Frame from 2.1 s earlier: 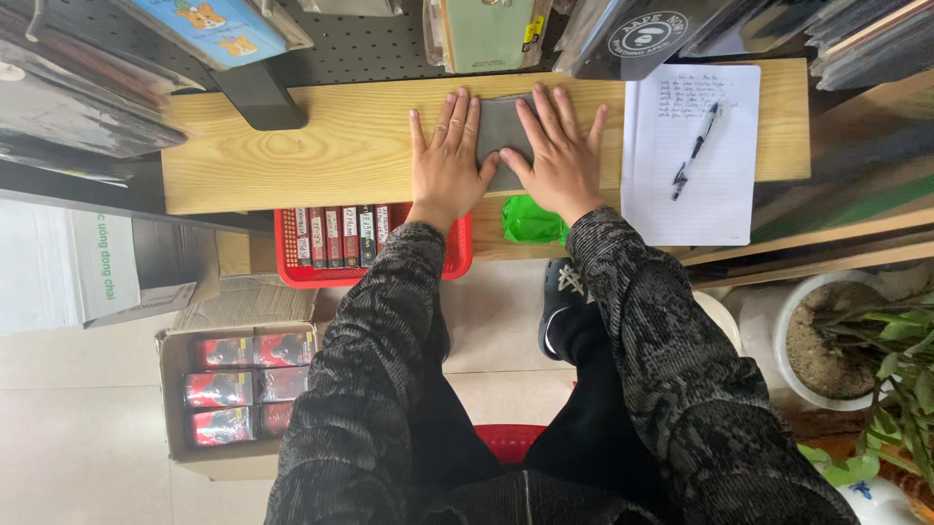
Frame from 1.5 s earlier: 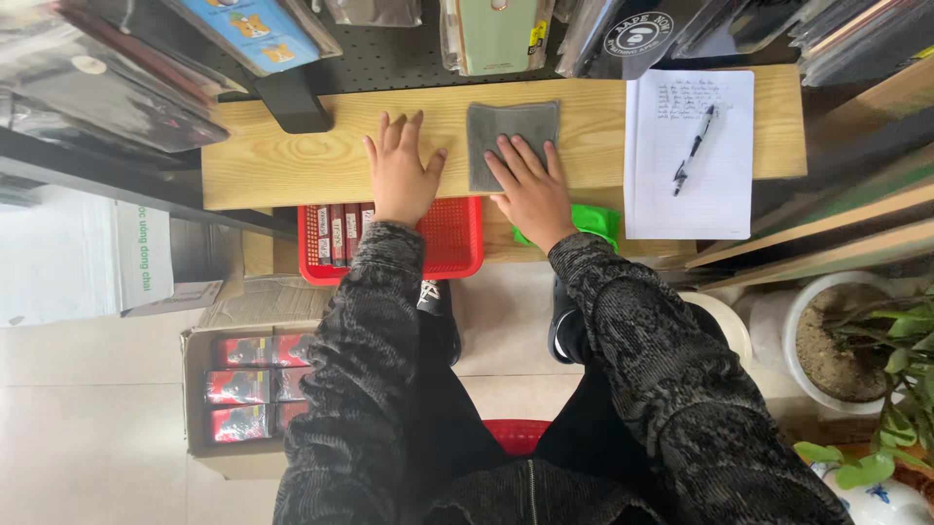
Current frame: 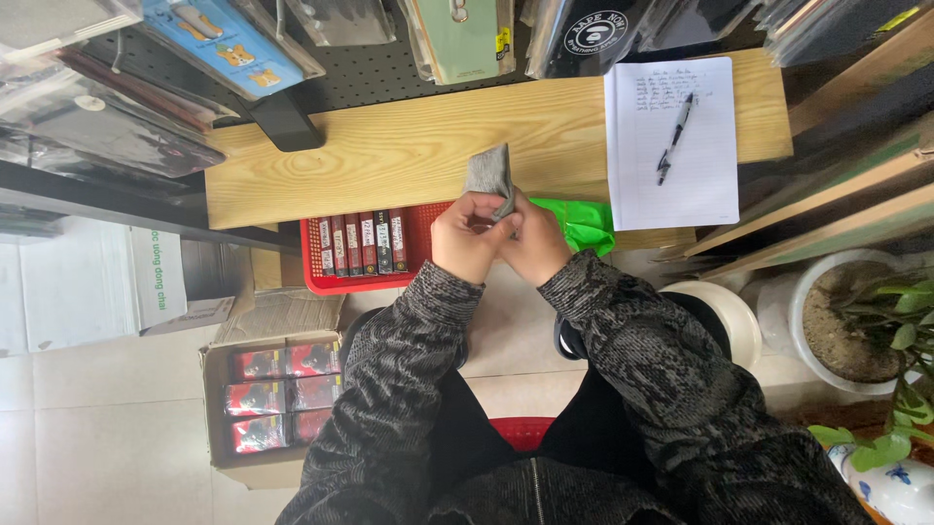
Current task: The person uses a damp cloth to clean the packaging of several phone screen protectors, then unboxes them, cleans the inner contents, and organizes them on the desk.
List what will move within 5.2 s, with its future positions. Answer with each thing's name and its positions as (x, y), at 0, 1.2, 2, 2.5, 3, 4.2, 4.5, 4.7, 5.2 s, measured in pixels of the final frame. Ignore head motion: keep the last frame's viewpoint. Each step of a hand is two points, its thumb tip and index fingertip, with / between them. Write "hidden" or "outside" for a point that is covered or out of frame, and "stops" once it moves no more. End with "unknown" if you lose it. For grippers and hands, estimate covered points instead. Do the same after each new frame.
gray cleaning cloth: (490, 178) (508, 198) (525, 174) (544, 168) (546, 169) (498, 274) (524, 249) (450, 322) (469, 297)
red and black screen protector box: (398, 239) (398, 239) (403, 235) (374, 272) (422, 149) (429, 198) (437, 256) (418, 263) (471, 294)
left hand: (521, 224)/(504, 210) (356, 195)/(357, 191) (417, 262)/(396, 252) (360, 290)/(363, 296) (397, 247)/(380, 196) (406, 210)/(370, 167) (360, 235)/(386, 175) (354, 234)/(390, 183) (426, 246)/(487, 220)
right hand: (487, 236)/(496, 208) (548, 179)/(505, 168) (548, 155)/(545, 145) (558, 132)/(566, 142) (572, 129)/(571, 139) (505, 234)/(508, 214) (531, 299)/(520, 230) (459, 411)/(429, 349) (448, 378)/(425, 323)

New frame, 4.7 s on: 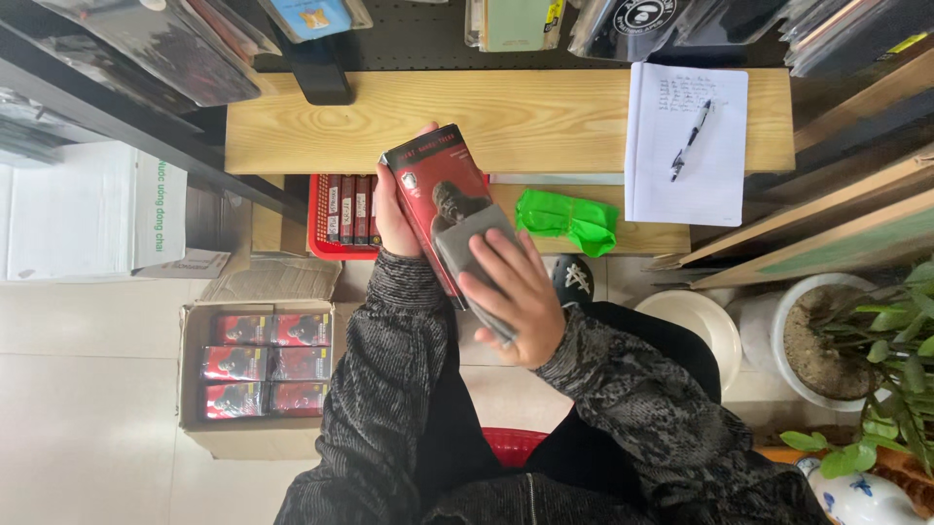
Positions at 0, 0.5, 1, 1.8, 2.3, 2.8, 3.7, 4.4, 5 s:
gray cleaning cloth: (477, 262) (493, 246) (560, 216) (534, 199) (492, 265) (534, 209) (484, 269) (534, 221) (550, 269)
red and black screen protector box: (445, 213) (491, 250) (499, 241) (518, 279) (454, 223) (514, 293) (484, 242) (516, 299) (462, 231)
left hand: (391, 173)/(431, 129) (459, 193)/(517, 178) (455, 179)/(493, 159) (524, 198)/(552, 202) (407, 182)/(428, 165) (516, 220)/(539, 214) (444, 195)/(492, 173) (534, 239)/(543, 210) (427, 170)/(463, 210)
right hand: (478, 347)/(454, 286) (465, 322)/(449, 266) (600, 188)/(601, 197) (528, 240)/(530, 178) (495, 342)/(461, 271) (533, 253)/(532, 184) (454, 344)/(444, 278) (534, 252)/(531, 189) (570, 310)/(523, 238)

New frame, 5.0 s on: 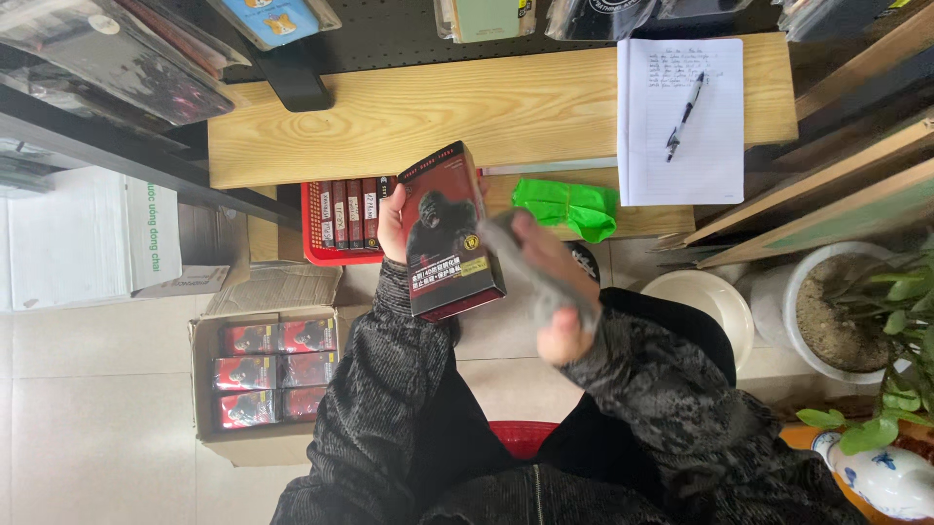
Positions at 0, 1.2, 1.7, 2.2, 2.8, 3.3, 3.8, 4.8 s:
gray cleaning cloth: (533, 273) (577, 207) (508, 302) (567, 213) (501, 309) (532, 262) (581, 202) (459, 285)
red and black screen protector box: (450, 232) (489, 252) (486, 239) (512, 288) (461, 223) (500, 275) (518, 273) (447, 201)
left hand: (408, 173)/(448, 211) (469, 208)/(481, 182) (458, 203)/(467, 177) (495, 224)/(506, 192) (420, 197)/(421, 168) (471, 212)/(478, 177) (490, 215)/(482, 173) (406, 201)/(445, 175)
right hand: (557, 315)/(503, 242) (614, 217)/(632, 229) (532, 365)/(489, 306) (592, 255)/(563, 202) (530, 385)/(487, 325) (549, 318)/(521, 260) (590, 201)/(557, 175) (458, 363)/(420, 298)

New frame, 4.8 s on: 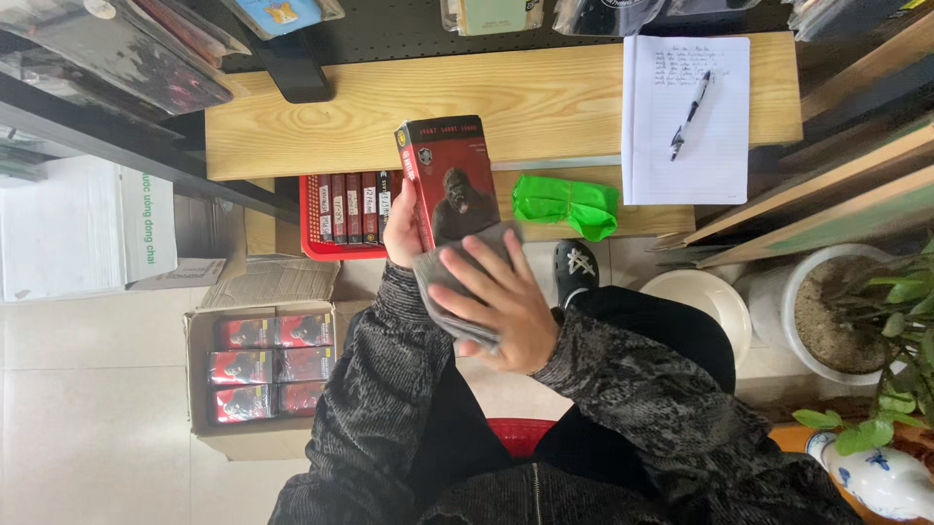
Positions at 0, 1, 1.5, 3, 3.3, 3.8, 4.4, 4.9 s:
gray cleaning cloth: (464, 283) (561, 198) (467, 278) (535, 214) (569, 223) (483, 280) (529, 229) (576, 188)
red and black screen protector box: (452, 197) (496, 237) (460, 217) (509, 283) (502, 256) (472, 234) (508, 291) (516, 256)
left hand: (410, 196)/(451, 171) (479, 208)/(486, 178) (426, 185)/(422, 157) (513, 216)/(509, 185) (502, 202)/(489, 174) (454, 195)/(454, 170) (506, 225)/(509, 190) (514, 224)/(501, 186)
right hand: (462, 362)/(425, 296) (595, 167)/(600, 185) (482, 335)/(449, 288) (544, 248)/(523, 200) (597, 223)/(555, 183) (494, 337)/(462, 289) (543, 275)/(520, 221) (584, 199)/(564, 163)

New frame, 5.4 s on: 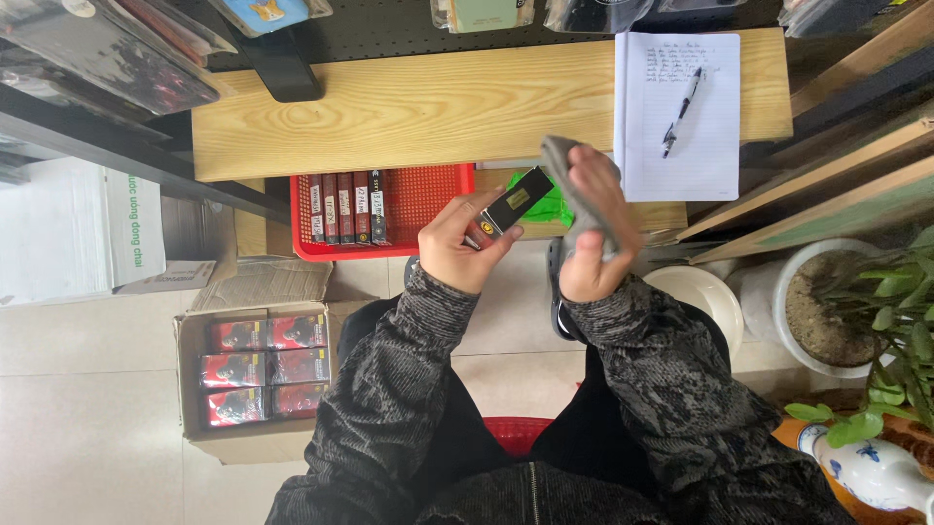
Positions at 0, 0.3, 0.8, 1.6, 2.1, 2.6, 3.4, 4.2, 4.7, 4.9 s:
gray cleaning cloth: (576, 197) (540, 220) (530, 243) (537, 225) (528, 258) (561, 224) (527, 281) (504, 226) (455, 283) (446, 292)
red and black screen protector box: (511, 206) (507, 243) (495, 257) (502, 232) (533, 216) (514, 241) (465, 207) (507, 288) (449, 222) (415, 213)
left hand: (523, 234)/(503, 203) (528, 254)/(514, 223) (517, 253)/(506, 246) (528, 245)/(508, 214) (521, 242)/(507, 233) (535, 256)/(516, 222) (415, 187)/(428, 149) (478, 210)/(499, 174) (388, 191)/(430, 152) (351, 177)/(388, 142)
right hand: (591, 249)/(573, 176) (556, 273)/(524, 206) (528, 308)/(494, 247) (543, 285)/(519, 211) (520, 349)/(478, 281) (585, 236)/(545, 186) (509, 200)/(505, 215) (487, 301)/(493, 196) (443, 357)/(423, 281) (449, 362)/(415, 306)

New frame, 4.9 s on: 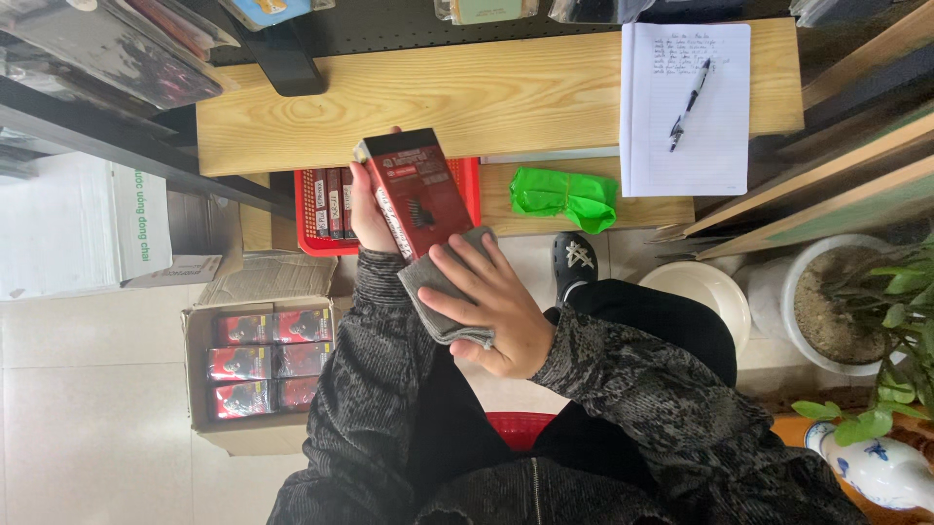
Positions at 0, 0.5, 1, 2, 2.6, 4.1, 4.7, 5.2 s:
gray cleaning cloth: (450, 287) (522, 184) (496, 216) (516, 189) (460, 260) (500, 207) (490, 220) (449, 278)
red and black screen protector box: (419, 207) (502, 249) (496, 271) (503, 265) (448, 206) (496, 277) (478, 261) (409, 203)
left hand: (354, 171)/(392, 135) (471, 191)/(478, 156) (446, 188)/(472, 149) (492, 198)/(523, 189) (389, 181)/(428, 140) (472, 201)/(505, 178) (450, 193)/(487, 159) (332, 174)/(361, 143)
right hand: (452, 357)/(418, 301) (549, 250)/(508, 174) (486, 271)/(485, 197) (523, 263)/(491, 179) (457, 338)/(422, 277) (495, 260)/(489, 188) (489, 277)/(469, 211) (462, 350)/(419, 298)

